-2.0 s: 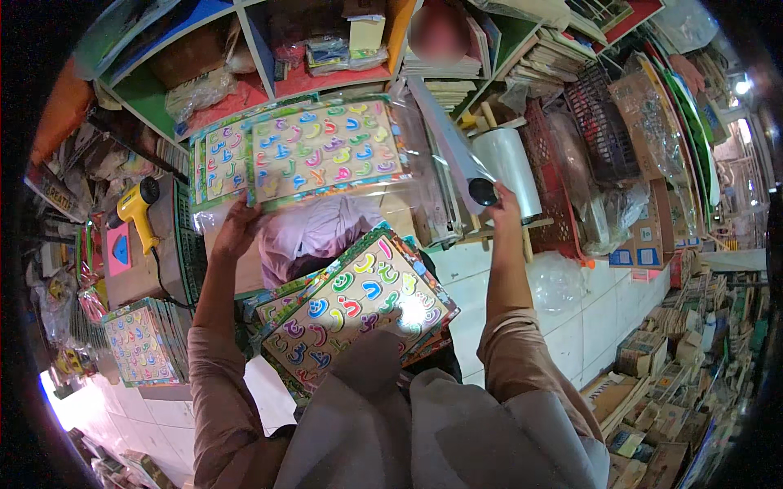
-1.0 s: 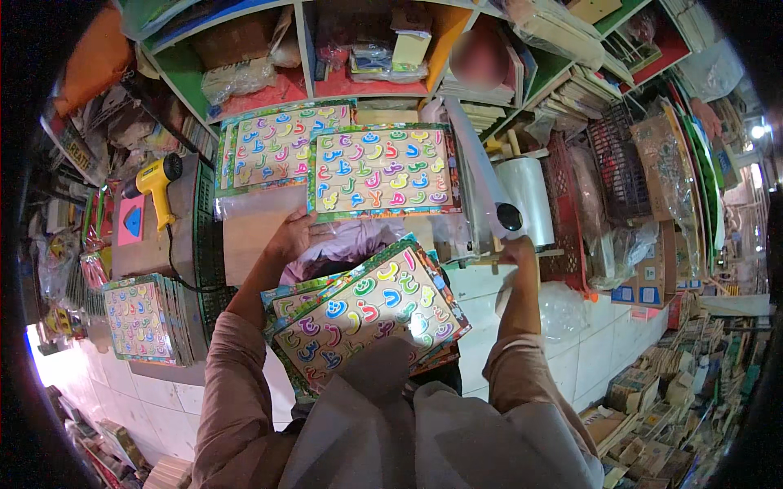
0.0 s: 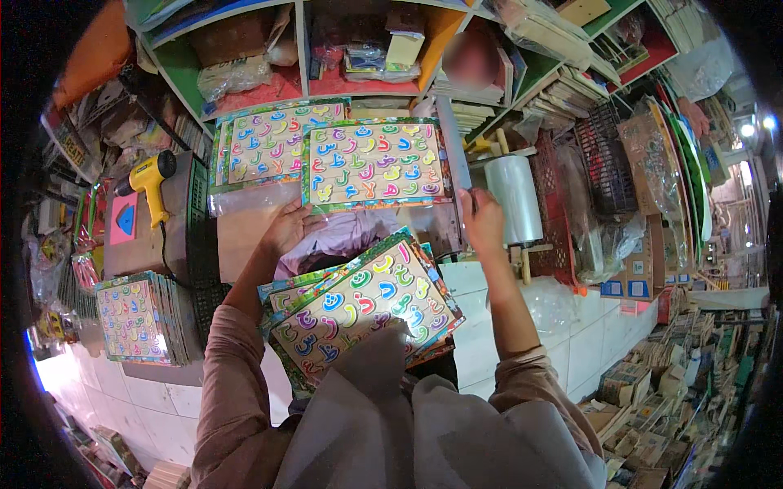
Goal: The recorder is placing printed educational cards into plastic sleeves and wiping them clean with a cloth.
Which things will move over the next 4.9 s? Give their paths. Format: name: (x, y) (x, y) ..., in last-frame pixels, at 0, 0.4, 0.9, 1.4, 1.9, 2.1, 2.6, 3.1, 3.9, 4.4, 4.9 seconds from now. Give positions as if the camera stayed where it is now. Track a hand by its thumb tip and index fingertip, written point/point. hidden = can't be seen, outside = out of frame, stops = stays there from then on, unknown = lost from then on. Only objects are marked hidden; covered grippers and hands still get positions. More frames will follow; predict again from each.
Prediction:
Arabic alphabet card: (376, 164) (376, 163) (360, 159) (277, 141) (283, 136) (242, 130) stops
Arabic alphabet card: (367, 312) (367, 312) (367, 312) (367, 312) (367, 312) (367, 312) (349, 326) (379, 305) (336, 333) (266, 198) (289, 158)
lilac cloth: (336, 237) (336, 237) (336, 237) (336, 237) (336, 237) (336, 237) (311, 229) (296, 360) (534, 324) (557, 326) (576, 356)
left hand: (307, 206)/(316, 196) (307, 207)/(315, 198) (284, 200)/(293, 192) (220, 198)/(226, 190) (224, 174)/(213, 169) (239, 210)/(223, 192) (279, 361)/(271, 337) (276, 353)/(271, 336) (255, 337)/(248, 327) (186, 218)/(194, 210) (228, 189)/(228, 188)
right hand: (464, 192)/(471, 200) (456, 197)/(471, 196) (456, 192)/(476, 166) (513, 195)/(524, 184) (544, 304)/(545, 300) (490, 285)/(489, 266) (330, 224)/(327, 198) (309, 387)/(287, 355) (576, 334)/(590, 303) (607, 339)/(620, 310) (605, 369)/(617, 337)

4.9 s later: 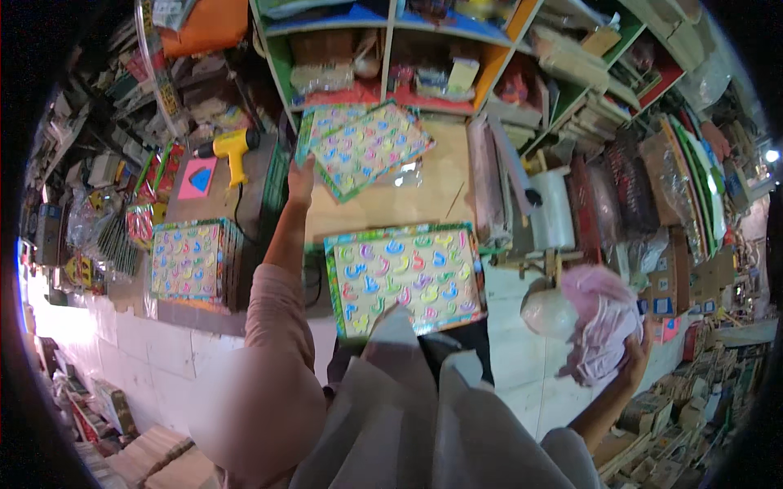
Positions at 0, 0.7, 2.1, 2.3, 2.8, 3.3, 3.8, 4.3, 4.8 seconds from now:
Arabic alphabet card: (405, 279) (405, 279) (405, 279) (397, 287) (431, 282) (431, 282) (419, 284) (429, 301) (450, 262)
lilac cloth: (601, 324) (381, 288) (316, 222) (320, 217) (336, 217) (326, 221) stops
clear plastic film: hidden hidden hidden hidden (524, 207) (506, 216) (461, 194) (446, 174) (447, 174)
left hand: (312, 164)/(310, 165) (338, 336)/(340, 314) (312, 276)/(309, 254) (310, 238)/(303, 219) (346, 214)/(339, 189) (491, 216)/(479, 186) (419, 175)/(427, 168) (394, 169)/(391, 164) (388, 179)/(384, 177)
right hand: (628, 334)/(637, 311) (394, 301)/(376, 282) (349, 220)/(347, 216) (465, 241)/(464, 246) (506, 210)/(514, 208) (495, 231)/(496, 227) (437, 329)/(427, 325) (486, 321)/(478, 311) (505, 278)/(496, 271)

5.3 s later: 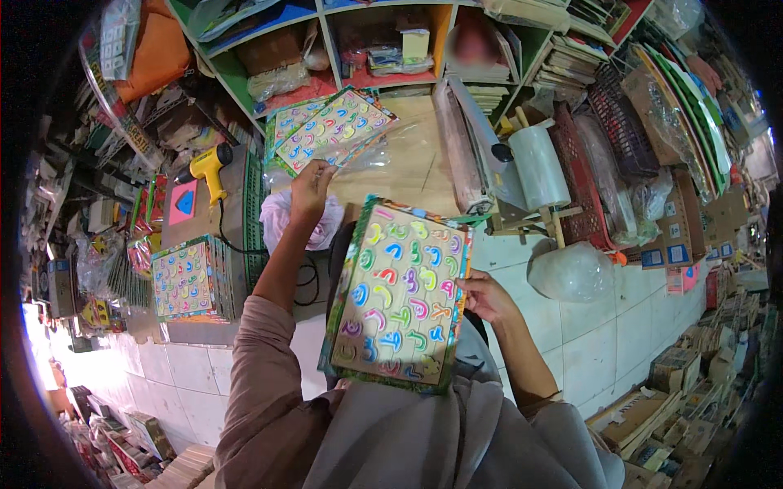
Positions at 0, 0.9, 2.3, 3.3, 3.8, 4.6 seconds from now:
Arabic alphabet card: (400, 295) (409, 167) (373, 146) (401, 136) (403, 136) (249, 174)
clear plastic film: (391, 153) (403, 201) (388, 186) (411, 182) (414, 181) hidden
left hand: (334, 169)/(330, 170) (346, 202)/(339, 196) (317, 182)/(319, 170) (350, 163)/(349, 154) (350, 164)/(350, 156) (218, 236)/(217, 226)
right hand: (462, 278)/(450, 270) (450, 189)/(446, 183) (502, 166)/(494, 173) (483, 142)/(484, 141) (471, 156)/(482, 151) (376, 162)/(384, 157)

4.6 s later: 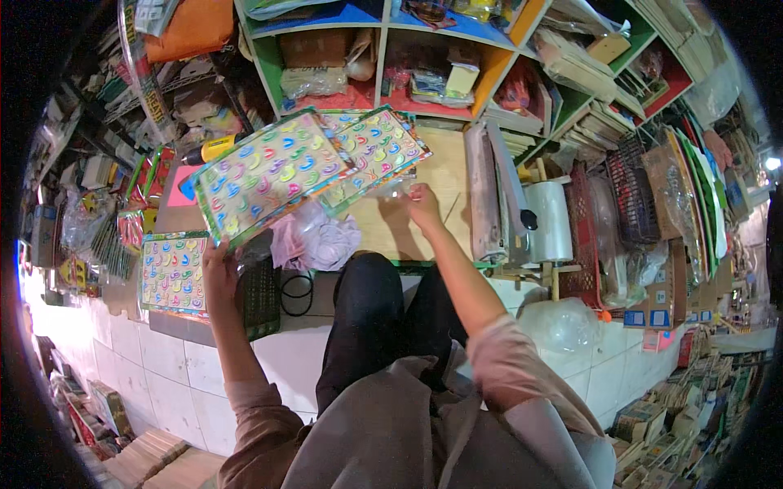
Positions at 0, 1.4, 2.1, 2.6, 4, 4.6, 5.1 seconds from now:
Arabic alphabet card: (373, 155) (405, 323) stops
Arabic alphabet card: (269, 176) (338, 151) (347, 140) stops
clear plastic film: hidden hidden hidden hidden (497, 225) (430, 205) (419, 218)
left hand: (227, 238)/(227, 226) (283, 186)/(288, 177) (298, 185)/(286, 157) (292, 168)/(283, 164) (479, 226)/(477, 229) (375, 216)/(381, 212) (359, 216)/(359, 201)
right hand: (403, 193)/(411, 189) (426, 382)/(418, 379) (395, 182)/(411, 164) (397, 184)/(414, 148) (483, 241)/(483, 238) (686, 453)/(698, 439) (550, 403)/(536, 396)

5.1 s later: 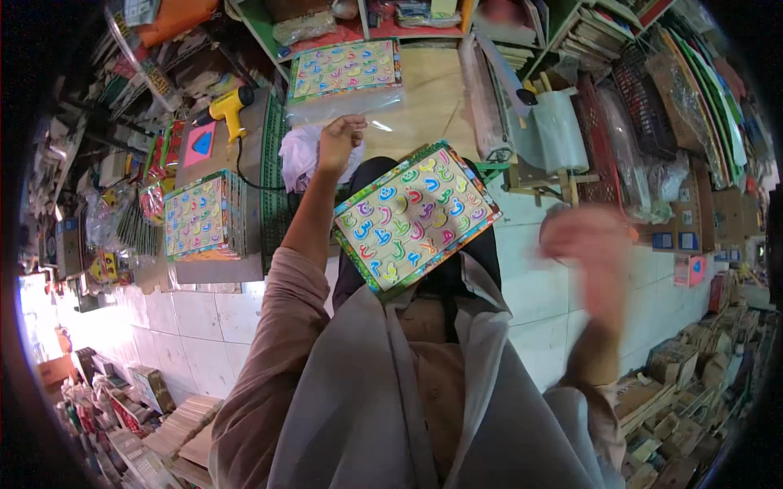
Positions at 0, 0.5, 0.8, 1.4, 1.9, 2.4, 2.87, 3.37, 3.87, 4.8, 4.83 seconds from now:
Arabic alphabet card: (416, 220) (418, 214) (424, 205) (450, 150) (416, 98) (403, 95) (398, 91) (427, 89) (429, 86) (418, 79) (407, 77)
heat sealer arm with black knob: (502, 68) (502, 68) (502, 68) (502, 68) (502, 68) (502, 68) (498, 77) (493, 98) (497, 64) (501, 71) (501, 71)
clear plastic film: (416, 120) (418, 105) (433, 88) (422, 94) (413, 126) (400, 128) (406, 125) (434, 126) (432, 123) hidden hidden
left hand: (357, 125)/(356, 112) (361, 107)/(363, 101) (372, 112)/(383, 91) (360, 134)/(378, 114) (352, 128)/(346, 111) (342, 123)/(345, 116) (340, 113)/(344, 108) (368, 110)/(370, 104) (373, 108)/(376, 101) (358, 101)/(362, 95) (347, 100)/(351, 95)
right hand: (555, 254)/(539, 251) (468, 233)/(463, 230) (477, 230)/(471, 221) (496, 170)/(491, 163) (441, 124)/(441, 120) (422, 133)/(420, 130) (522, 117)/(519, 125) (514, 143)/(519, 157) (509, 88)/(511, 91) (517, 98)/(531, 91) (522, 99)/(538, 92)

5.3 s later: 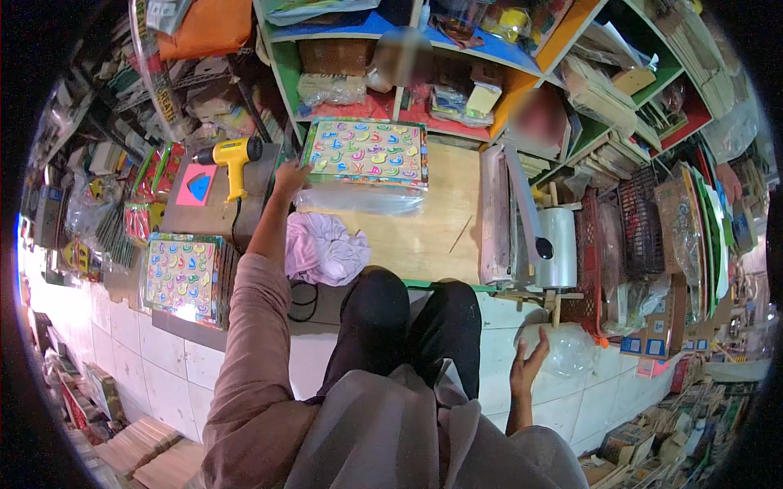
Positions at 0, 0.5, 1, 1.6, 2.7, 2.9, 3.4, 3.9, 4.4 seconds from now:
lilac cloth: (325, 248) (325, 248) (325, 248) (325, 248) (561, 424) (478, 412) (435, 322) (380, 364) (501, 315)
small stack of Arabic alphabet cards: (184, 276) (184, 276) (198, 267) (197, 276) (361, 306) (411, 347) (414, 343) (421, 344) (415, 344)
left hand: (313, 167)/(310, 163) (170, 256)/(153, 257) (160, 291)/(156, 301) (171, 319)/(167, 319) (292, 368)/(294, 352) (356, 381)/(360, 363) (353, 393)/(344, 363) stops
right hand: (524, 341)/(543, 329) (480, 335)/(482, 329) (448, 307)/(460, 290) (351, 282)/(359, 260) (560, 375)/(540, 378) (489, 403)/(492, 366) (425, 328)/(433, 305) (367, 392)/(365, 370) (490, 314)/(504, 300)

